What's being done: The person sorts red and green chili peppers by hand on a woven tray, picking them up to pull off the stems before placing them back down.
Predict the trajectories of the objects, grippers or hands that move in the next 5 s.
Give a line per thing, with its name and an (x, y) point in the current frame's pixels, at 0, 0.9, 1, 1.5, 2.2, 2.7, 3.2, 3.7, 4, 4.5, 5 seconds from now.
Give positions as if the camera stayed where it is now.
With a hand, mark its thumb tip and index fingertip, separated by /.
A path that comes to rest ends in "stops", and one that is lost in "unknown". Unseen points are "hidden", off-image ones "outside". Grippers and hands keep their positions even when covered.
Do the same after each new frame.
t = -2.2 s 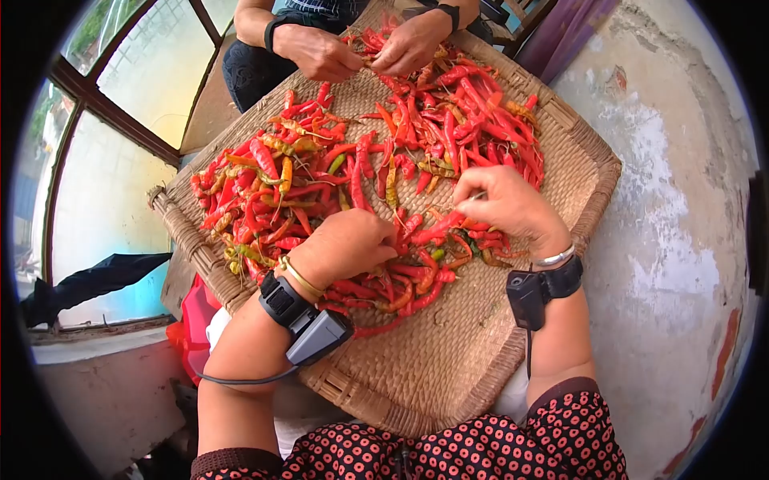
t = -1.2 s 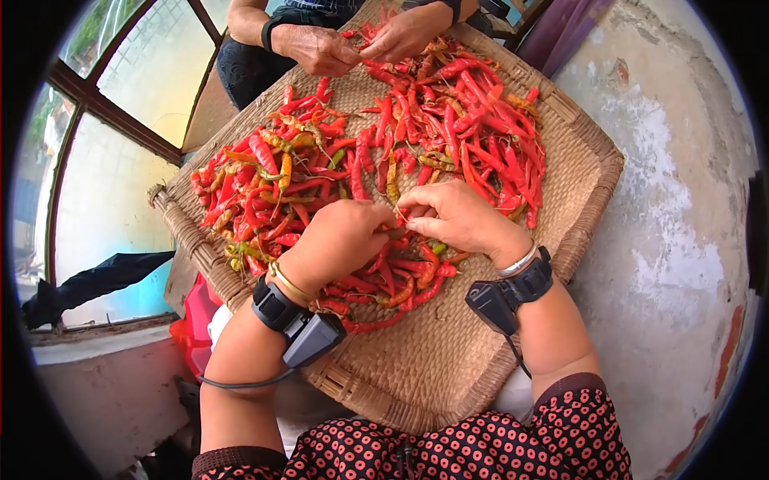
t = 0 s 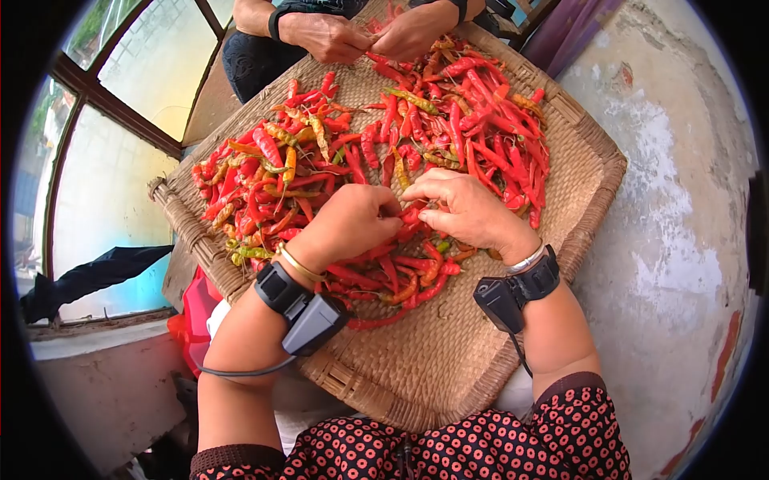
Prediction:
red chili pepper: hidden (417, 216) (417, 216) (420, 215) (413, 219) (411, 226) (417, 107) hidden hidden hidden hidden
left hand: (393, 226)/(392, 215) (396, 251)/(396, 233) (392, 248)/(392, 231) (400, 228)/(399, 213) (391, 243)/(391, 220) (397, 242)/(391, 224) (422, 261)/(424, 237) (406, 319)/(406, 305) (405, 286)/(422, 258) (401, 259)/(416, 234) (422, 229)/(417, 209)
right hand: (420, 216)/(410, 198) (452, 153)/(452, 138) (436, 175)/(433, 156) (429, 206)/(428, 204) (434, 217)/(428, 201) (427, 215)/(432, 208) (474, 131)/(468, 118) (429, 286)/(423, 280) (436, 229)/(437, 217) (431, 203)/(434, 188) (429, 195)/(430, 198)

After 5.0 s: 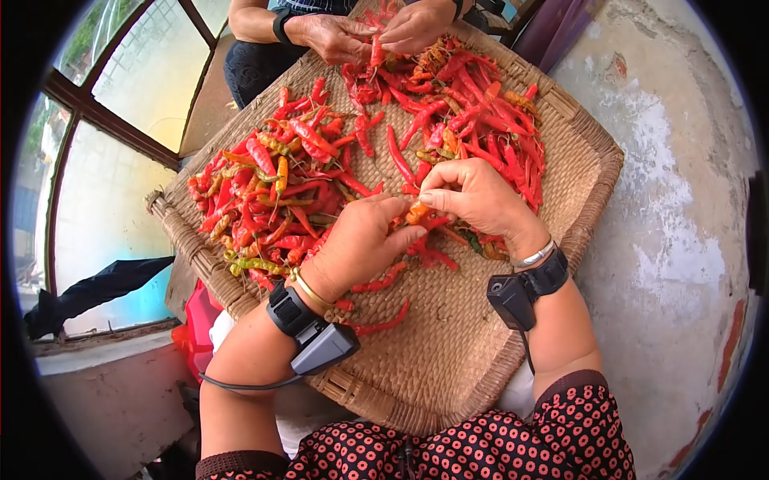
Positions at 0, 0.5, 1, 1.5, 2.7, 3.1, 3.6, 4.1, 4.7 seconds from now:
small orange chili pepper: (417, 212) (443, 173) hidden hidden hidden hidden hidden hidden hidden
curved red chili pepper: hidden hidden hidden hidden hidden (384, 183) (384, 183) (401, 203) (416, 186)
left hand: (416, 233)/(411, 213) (405, 216)/(400, 211) (405, 243)/(410, 211) (407, 244)/(408, 215) (338, 215)/(333, 177) (412, 268)/(419, 239) (372, 214)/(371, 188) (387, 219)/(391, 194) (403, 210)/(398, 189)
right hand: (422, 199)/(424, 202) (442, 190)/(431, 176) (412, 201)/(403, 182) (417, 199)/(415, 190) (420, 190)/(416, 176) (419, 191)/(416, 176) (417, 200)/(410, 182) (407, 218)/(398, 190) (431, 179)/(427, 181)

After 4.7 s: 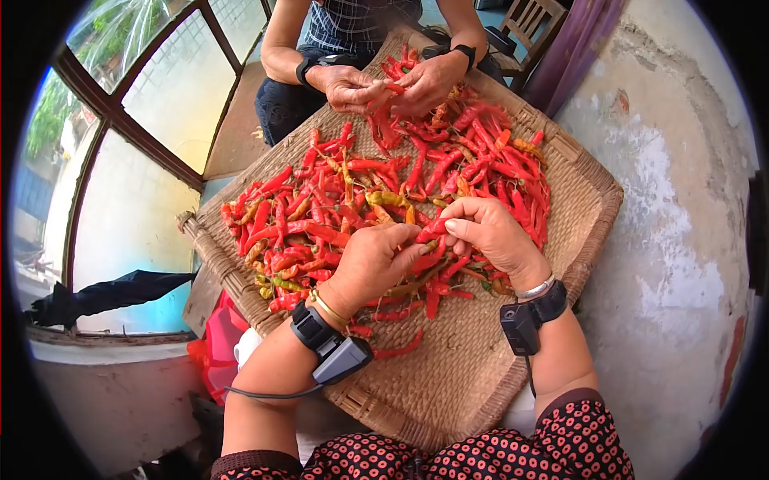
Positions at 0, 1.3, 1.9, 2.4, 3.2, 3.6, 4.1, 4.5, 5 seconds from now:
long yellow-orange chili pepper: hidden (412, 226) (448, 228) (419, 177) stops
curved yellow-green chili pepper: (390, 199) (390, 199) (415, 213) (420, 213) (463, 203) (408, 144) stops
plump red chili pepper: hidden hidden hidden hidden hidden (433, 244) (458, 258) (466, 180) hidden
left hand: (421, 250)/(417, 231) (399, 234)/(395, 214) (405, 233)/(403, 212) (410, 249)/(414, 229) (419, 254)/(417, 236) (422, 267)/(420, 242) (426, 289)/(426, 279) (431, 276)/(422, 265) (420, 265)/(423, 243)
right hand: (446, 224)/(442, 226) (430, 226)/(425, 210) (495, 194)/(484, 190) (461, 193)/(457, 173) (480, 187)/(467, 171) (430, 249)/(429, 238) (459, 230)/(471, 231) (489, 176)/(488, 169) (443, 248)/(432, 228)

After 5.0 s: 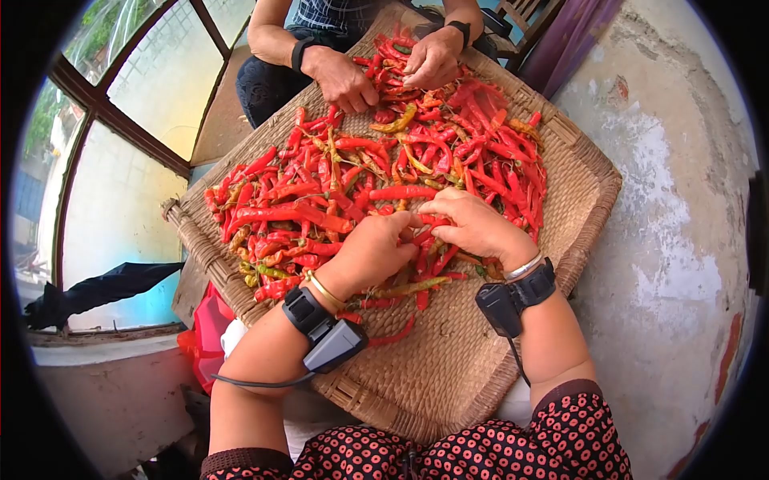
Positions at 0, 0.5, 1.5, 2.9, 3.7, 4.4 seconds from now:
long red chili pepper: (402, 192) (425, 190) (403, 191) stops
yellow-orange chili pepper: hidden hidden hidden (405, 271) (419, 229) (428, 147)
left hand: (411, 249)/(415, 226) (392, 228)/(389, 215) (422, 241)/(424, 228) (405, 260)/(406, 241) (403, 229)/(399, 219) (388, 222)/(386, 202)
right hand: (435, 231)/(424, 210) (470, 183)/(461, 181) (435, 216)/(434, 216) (458, 169)/(454, 155) (417, 235)/(406, 225) (425, 228)/(420, 205)

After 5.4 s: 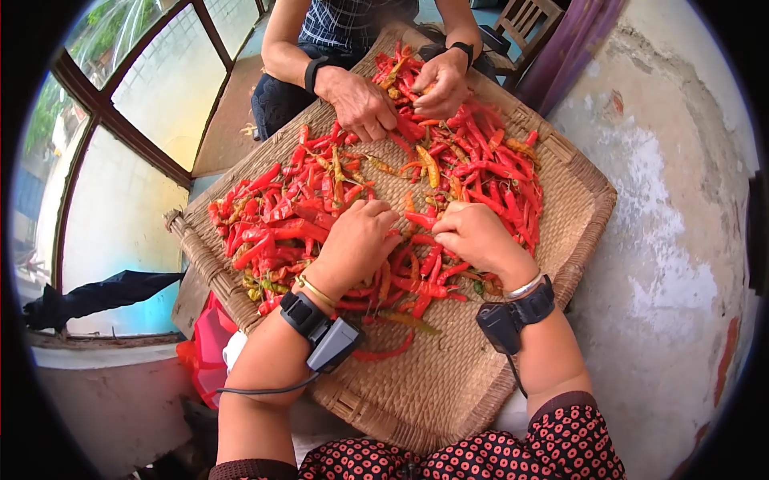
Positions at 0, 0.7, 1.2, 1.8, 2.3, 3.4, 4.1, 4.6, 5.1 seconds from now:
curved red chili pepper: hidden hidden hidden hidden hidden hidden hidden (391, 259) (409, 231)
left hand: (399, 239)/(395, 222) (399, 277)/(385, 256) (396, 251)/(399, 247) (390, 253)/(388, 244) (341, 242)/(334, 236) (370, 237)/(370, 217) (357, 267)/(353, 256) (381, 266)/(381, 252) (368, 252)/(357, 240)
right hand: (441, 239)/(436, 229) (427, 249)/(426, 236) (414, 227)/(407, 224) (419, 245)/(414, 248) (420, 230)/(411, 212) (413, 267)/(408, 266) (406, 255)/(401, 238) (396, 280)/(391, 263) (432, 226)/(437, 245)

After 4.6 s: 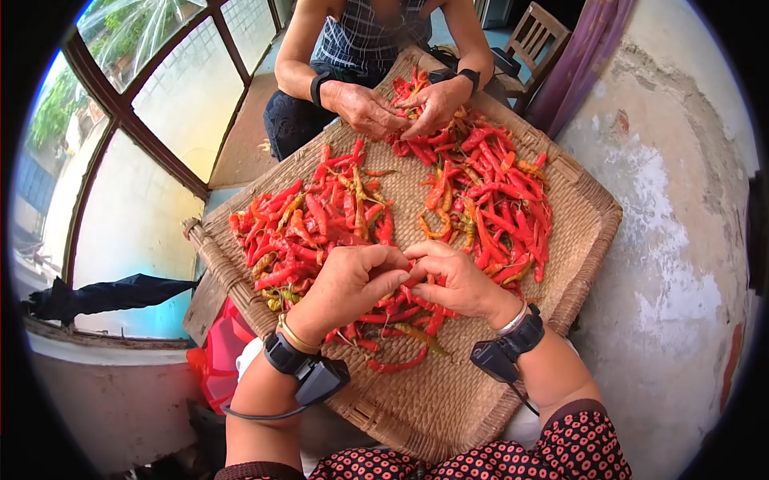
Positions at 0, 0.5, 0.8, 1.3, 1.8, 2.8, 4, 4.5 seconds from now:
curved red chili pepper: (408, 274) (426, 248) (440, 258) hidden hidden hidden hidden hidden
long red chili pepper: hidden hidden hidden (411, 260) (410, 255) (427, 188) hidden hidden
left hand: (402, 279)/(401, 265) (387, 266)/(378, 255) (383, 262)/(372, 256) (406, 282)/(402, 262) (408, 278)/(400, 260) (422, 274)/(418, 272) (416, 288)/(416, 275) (410, 227)/(412, 217)
right hand: (414, 293)/(409, 277) (448, 243)/(452, 261) (457, 218)/(457, 202) (420, 268)/(413, 240) (419, 267)/(412, 245) (460, 224)/(457, 188) (443, 265)/(443, 252) (450, 277)/(448, 274)

